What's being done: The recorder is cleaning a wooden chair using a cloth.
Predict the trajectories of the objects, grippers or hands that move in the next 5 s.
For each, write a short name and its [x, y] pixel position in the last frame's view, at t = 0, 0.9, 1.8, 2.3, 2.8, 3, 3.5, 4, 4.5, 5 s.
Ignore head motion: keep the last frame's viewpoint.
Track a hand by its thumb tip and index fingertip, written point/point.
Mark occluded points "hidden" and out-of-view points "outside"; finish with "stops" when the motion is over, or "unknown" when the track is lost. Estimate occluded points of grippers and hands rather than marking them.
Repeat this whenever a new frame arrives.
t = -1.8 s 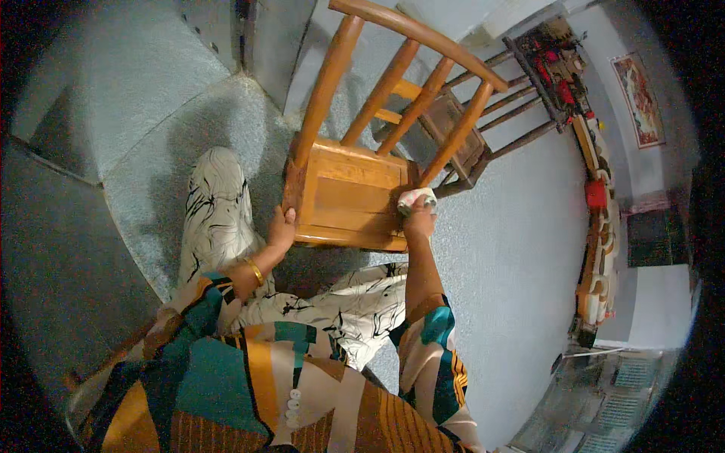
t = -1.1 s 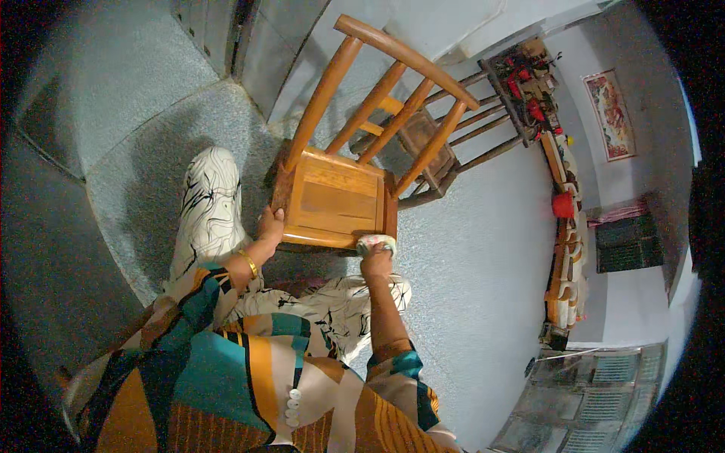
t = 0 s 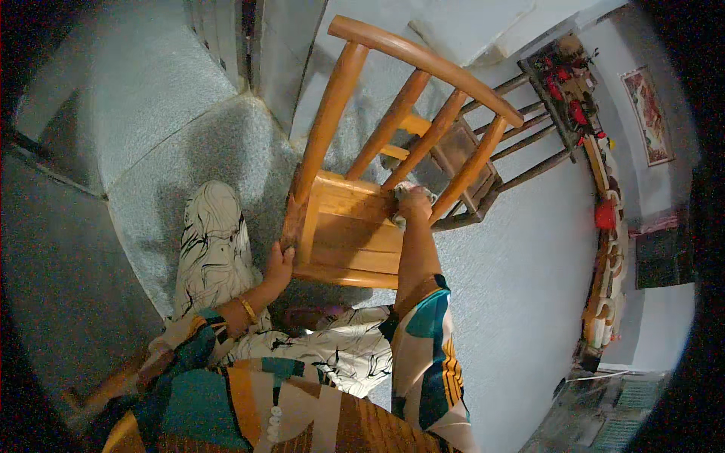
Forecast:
pink, green and white patterned cloth: [411, 196] [392, 226] [363, 227] [393, 214] [395, 251] [389, 269] [391, 257] [393, 220] [394, 249] [387, 268]
right hand: [405, 196]/[415, 192] [384, 231]/[399, 217] [357, 234]/[377, 210] [386, 218]/[410, 201] [390, 251]/[411, 233] [383, 269]/[406, 254] [385, 263]/[406, 243] [385, 222]/[410, 205] [386, 250]/[410, 233] [379, 271]/[402, 255]

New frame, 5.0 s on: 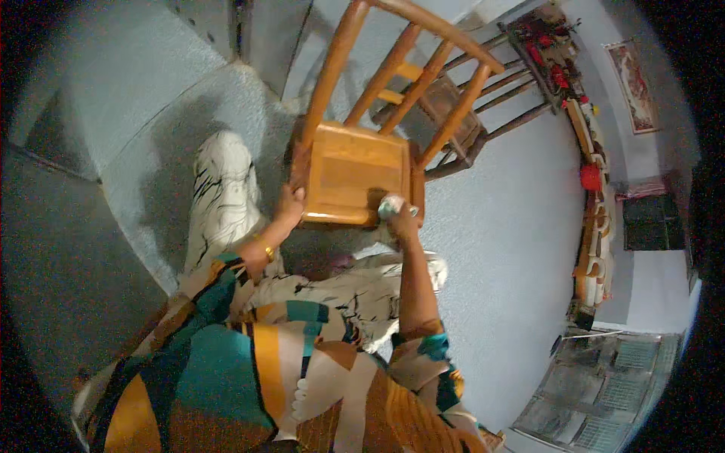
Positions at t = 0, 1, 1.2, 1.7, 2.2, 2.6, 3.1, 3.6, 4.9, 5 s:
pink, green and white patterned cloth: [392, 210] [376, 168] [376, 168] [382, 163] [338, 144] [331, 132] [323, 158] [323, 215] [376, 179] [373, 186]
right hand: [383, 216]/[402, 200] [336, 279]/[332, 255] [339, 263]/[336, 245] [374, 173]/[380, 148] [340, 151]/[349, 126] [328, 138]/[332, 110] [315, 159]/[318, 150] [328, 216]/[322, 201] [364, 178]/[389, 161] [361, 185]/[387, 169]

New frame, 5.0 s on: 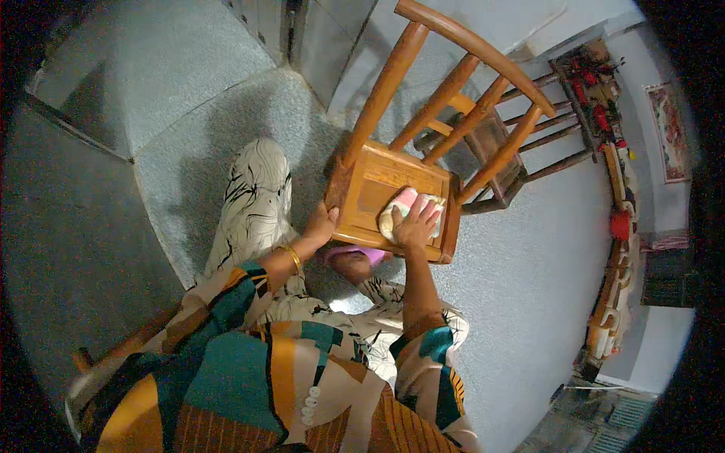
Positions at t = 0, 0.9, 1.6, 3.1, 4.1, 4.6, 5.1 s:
pink, green and white patterned cloth: [408, 213] [389, 186] [416, 203] [436, 180] [430, 227] [414, 241] [353, 227]
right hand: [396, 210]/[424, 197] [380, 186]/[398, 165] [410, 198]/[425, 189] [429, 180]/[444, 173] [429, 238]/[435, 221] [406, 251]/[421, 237] [354, 245]/[362, 221]

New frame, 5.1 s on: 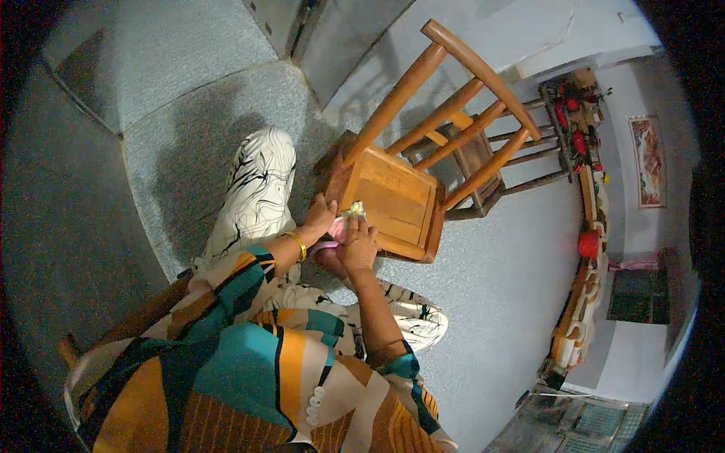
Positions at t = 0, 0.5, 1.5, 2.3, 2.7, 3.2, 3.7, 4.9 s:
pink, green and white patterned cloth: [347, 222] [408, 245] [343, 184] [326, 210] [327, 202] [334, 181] [327, 215] [362, 169]
left hand: [334, 201]/[321, 197] [332, 201]/[320, 193] [309, 186]/[326, 193] [296, 188]/[312, 190] [299, 192]/[316, 193] [297, 189]/[315, 192] [309, 192]/[332, 198] [319, 195]/[336, 194]
right hand: [345, 240]/[355, 218] [406, 254]/[415, 240] [347, 201]/[353, 172] [329, 227]/[325, 204] [331, 210]/[325, 190] [336, 193]/[333, 169] [327, 240]/[325, 209] [364, 172]/[359, 155]

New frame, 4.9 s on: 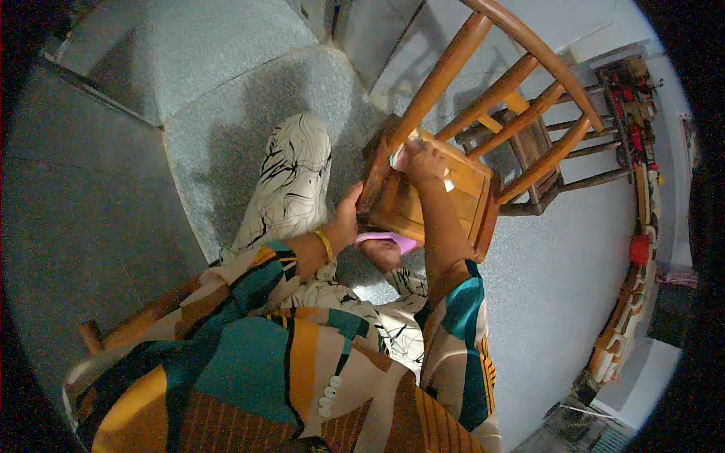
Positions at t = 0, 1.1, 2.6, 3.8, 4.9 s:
pink, green and white patterned cloth: [409, 156] [400, 183] [414, 187] [418, 153] [479, 184]
right hand: [412, 160]/[406, 141] [399, 193]/[396, 167] [417, 192]/[406, 173] [417, 165]/[415, 140] [477, 177]/[483, 183]

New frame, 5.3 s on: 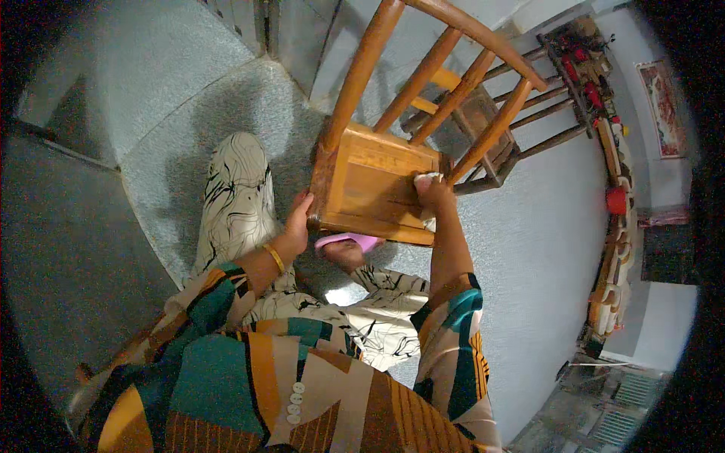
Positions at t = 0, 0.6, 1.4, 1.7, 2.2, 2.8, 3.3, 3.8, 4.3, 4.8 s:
pink, green and white patterned cloth: [427, 186] [420, 227] [430, 166] [420, 178] [411, 213] [350, 209] [348, 215] [396, 226] [338, 216] [407, 225]
right hand: [413, 185]/[424, 180] [412, 219]/[424, 220] [428, 176]/[435, 154] [416, 186]/[425, 166] [403, 219]/[416, 210] [351, 227]/[363, 205] [356, 220]/[340, 202] [389, 233]/[393, 210] [338, 232]/[347, 203] [406, 231]/[415, 217]

